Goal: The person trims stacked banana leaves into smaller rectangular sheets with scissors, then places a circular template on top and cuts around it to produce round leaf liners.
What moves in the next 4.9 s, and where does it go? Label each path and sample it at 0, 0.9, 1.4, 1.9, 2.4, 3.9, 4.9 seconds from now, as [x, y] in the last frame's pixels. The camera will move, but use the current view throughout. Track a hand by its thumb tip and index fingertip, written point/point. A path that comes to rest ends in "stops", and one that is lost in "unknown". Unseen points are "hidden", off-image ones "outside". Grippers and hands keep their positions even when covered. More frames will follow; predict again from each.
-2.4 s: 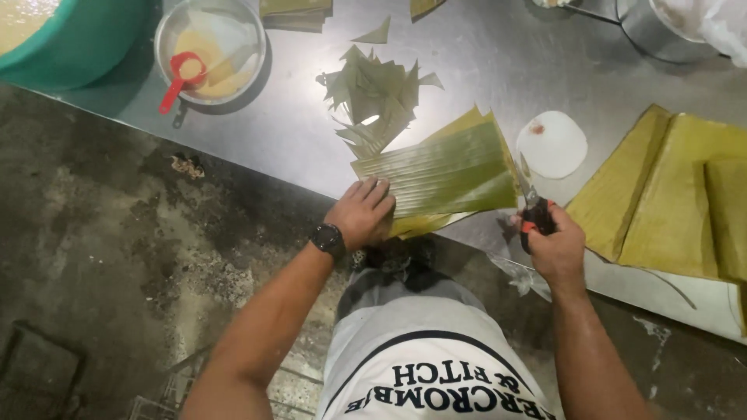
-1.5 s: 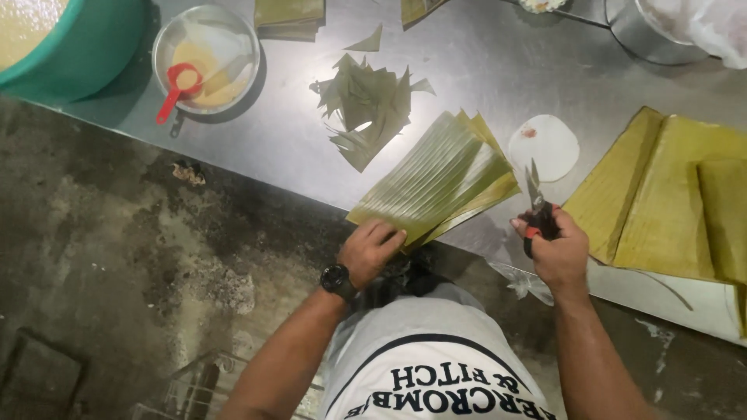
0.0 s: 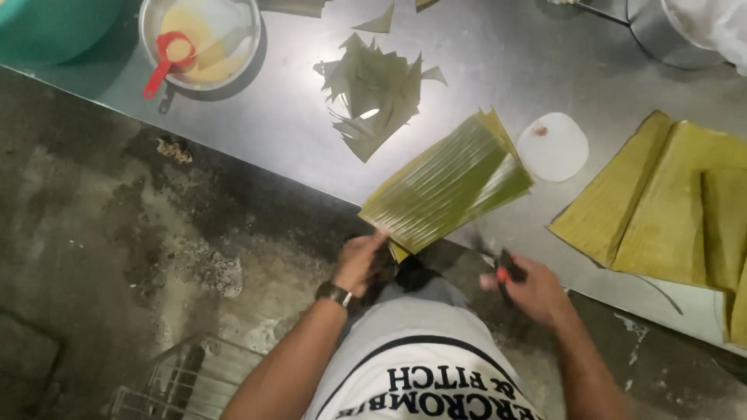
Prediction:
scissors with red and black handles: [500, 266] [431, 279] [425, 267] [423, 257] [419, 240] [470, 177] [422, 218]
stack of banana leaf sheets: [448, 183] [411, 194] [411, 193] [412, 193] [409, 192] [368, 187] [409, 178]
left hand: [379, 231]/[371, 251] [361, 217]/[365, 209] [360, 218]/[363, 212] [362, 217]/[362, 206] [361, 209]/[365, 200] [341, 186]/[347, 175] [431, 146]/[438, 135]
right hand: [486, 284]/[501, 272] [421, 292]/[422, 292] [416, 280]/[419, 287] [413, 267]/[413, 278] [407, 246]/[411, 267] [447, 198]/[459, 189] [396, 200]/[404, 205]

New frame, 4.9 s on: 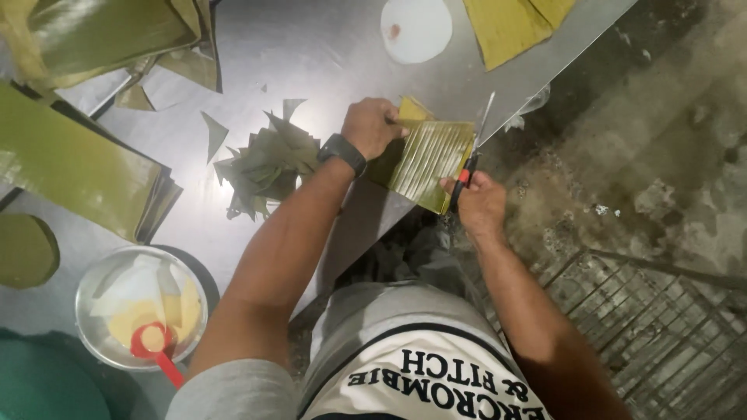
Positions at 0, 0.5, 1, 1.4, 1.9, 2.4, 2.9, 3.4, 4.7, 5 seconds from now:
scissors with red and black handles: [472, 161] [477, 171] [514, 112] [508, 31] [406, 1] [412, 30] [434, 134] [414, 153] [424, 35] [398, 23]
white circular template: [416, 28] [416, 28] [416, 28] [416, 28] [413, 33] [434, 69] [417, 188] [410, 189] [392, 119] [383, 112]
stack of banana leaf sheets: [427, 161] [427, 153] [458, 138] [445, 104] [405, 158] [403, 181] [400, 190] [410, 195] [390, 104] [380, 95]
left hand: [404, 130]/[394, 119] [398, 129]/[391, 115] [371, 121]/[380, 142] [362, 122]/[426, 82] [409, 180]/[402, 172] [407, 196]/[400, 190] [402, 200]/[402, 190] [392, 214]/[403, 190] [401, 123]/[385, 111] [396, 104]/[368, 97]
right hand: [445, 180]/[450, 174] [440, 178]/[452, 183] [466, 148]/[483, 130] [482, 92]/[495, 69] [423, 19]/outside [426, 56]/[420, 21] [429, 162]/[431, 148] [423, 173]/[416, 149] [424, 86]/[409, 78] [408, 68]/[389, 61]

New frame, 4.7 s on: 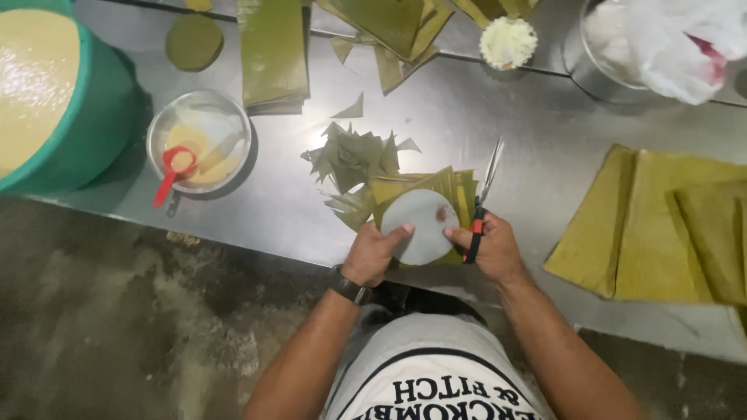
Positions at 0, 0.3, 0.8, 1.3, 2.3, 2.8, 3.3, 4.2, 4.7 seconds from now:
scissors with red and black handles: [481, 208] [476, 186] [481, 155] [406, 154] [420, 147] [426, 157] [425, 171] [438, 168] [443, 172]
white circular template: [419, 226] [423, 214] [349, 109] [345, 86] [349, 105] [358, 132] [354, 140] [362, 149] [362, 158]
stack of banana leaf sheets: [420, 215] [420, 203] [346, 102] [337, 72] [342, 92] [349, 123] [347, 133] [357, 141] [357, 150]
left hand: [409, 228]/[413, 214] [417, 216]/[414, 196] [341, 119]/[334, 98] [331, 103]/[346, 102] [335, 117]/[333, 100] [347, 138]/[344, 123] [341, 149]/[343, 132] [344, 153]/[348, 127] [342, 160]/[350, 134]
right hand: [448, 230]/[450, 217] [452, 211]/[450, 197] [466, 172]/[456, 153] [391, 167]/[386, 172] [408, 166]/[409, 177] [416, 181]/[422, 194] [417, 195]/[418, 197] [431, 197]/[433, 195] [437, 200]/[443, 201]

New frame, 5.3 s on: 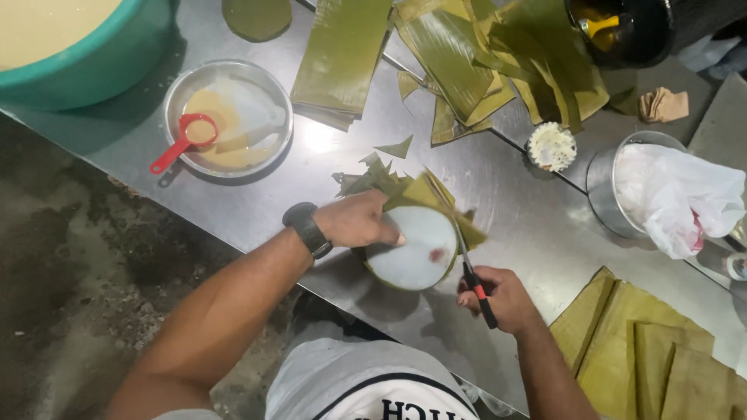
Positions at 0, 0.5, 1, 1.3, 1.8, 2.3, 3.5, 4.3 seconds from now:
scissors with red and black handles: [469, 268] [454, 270] [472, 240] [490, 234] [475, 271] [446, 263] [465, 267] [463, 270]
white circular template: [412, 247] [407, 250] [407, 266] [421, 245] [399, 216] [417, 220] [426, 227] [418, 239]
stack of banana leaf sheets: [412, 241] [408, 246] [410, 258] [419, 238] [399, 210] [415, 212] [426, 222] [418, 236]
left hand: [402, 242]/[406, 222] [400, 244]/[404, 226] [404, 262]/[394, 249] [367, 221]/[400, 219] [393, 215]/[390, 197] [409, 222]/[408, 201] [418, 225]/[422, 210] [411, 237]/[416, 219]
right hand: [458, 300]/[463, 292] [444, 289]/[450, 299] [437, 266]/[436, 262] [452, 246]/[453, 240] [457, 279]/[451, 280] [438, 284]/[428, 280] [452, 292]/[452, 290] [450, 295]/[453, 289]

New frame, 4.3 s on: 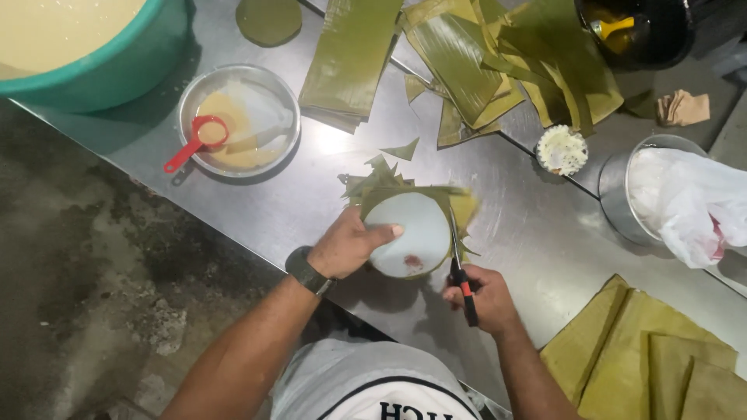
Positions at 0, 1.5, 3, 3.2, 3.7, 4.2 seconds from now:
scissors with red and black handles: [459, 268] [465, 243] [457, 275] stops
white circular template: [409, 234] [409, 267] [407, 243] [406, 241] [403, 246] [398, 236]
stack of banana leaf sheets: [409, 231] [410, 265] [408, 239] [407, 238] [403, 246] [398, 236]
left hand: [401, 232]/[408, 215] [408, 260]/[408, 246] [397, 244]/[403, 228] [396, 243]/[402, 226] [393, 246]/[403, 227] [389, 233]/[404, 217]
right hand: [444, 293]/[448, 288] [436, 268]/[439, 261] [444, 302]/[443, 295] [446, 296]/[446, 296] [448, 299]/[453, 296] [442, 303]/[447, 286]

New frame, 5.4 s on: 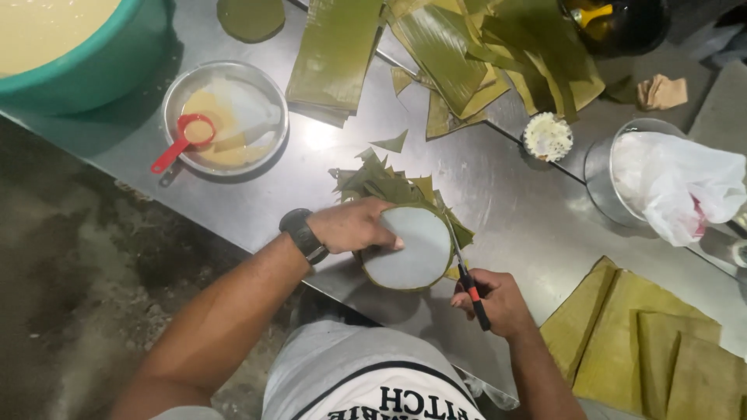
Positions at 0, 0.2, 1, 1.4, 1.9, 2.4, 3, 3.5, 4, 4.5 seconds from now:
scissors with red and black handles: [465, 275] [464, 285] [413, 212] [400, 215] [515, 272] [489, 272] [466, 230] [452, 228] [518, 259] [494, 256]
white circular template: [407, 247] [404, 267] [376, 210] [355, 215] [456, 263] [433, 265] [411, 224] [426, 217] [467, 248] [457, 241]
stack of banana leaf sheets: [407, 247] [404, 267] [375, 211] [355, 211] [323, 140] [278, 34] [242, 23] [242, 23] [242, 23] hidden
stack of long rectangular banana leaves: [334, 56] [334, 56] [334, 56] [334, 56] [334, 56] [334, 56] [345, 50] [348, 46] [358, 221] [331, 223]
pile of banana leaf scraps: [394, 190] [394, 190] [394, 190] [394, 190] [394, 190] [394, 190] [394, 190] [431, 198] [469, 200] [469, 200]
left hand: [401, 246]/[410, 227] [399, 264]/[406, 250] [373, 210]/[390, 202] [342, 201]/[370, 195] [313, 136]/[321, 130] [268, 25]/[257, 14] [354, 125]/[356, 109] [351, 104]/[359, 88] [324, 291]/[340, 261] [251, 278]/[232, 261]
right hand: [452, 301]/[460, 298] [455, 312]/[463, 303] [406, 229]/[419, 193] [387, 228]/[399, 210] [481, 273]/[485, 273] [451, 268]/[460, 271] [433, 232]/[438, 233] [450, 227]/[456, 225] [488, 259]/[493, 261] [475, 253]/[488, 260]

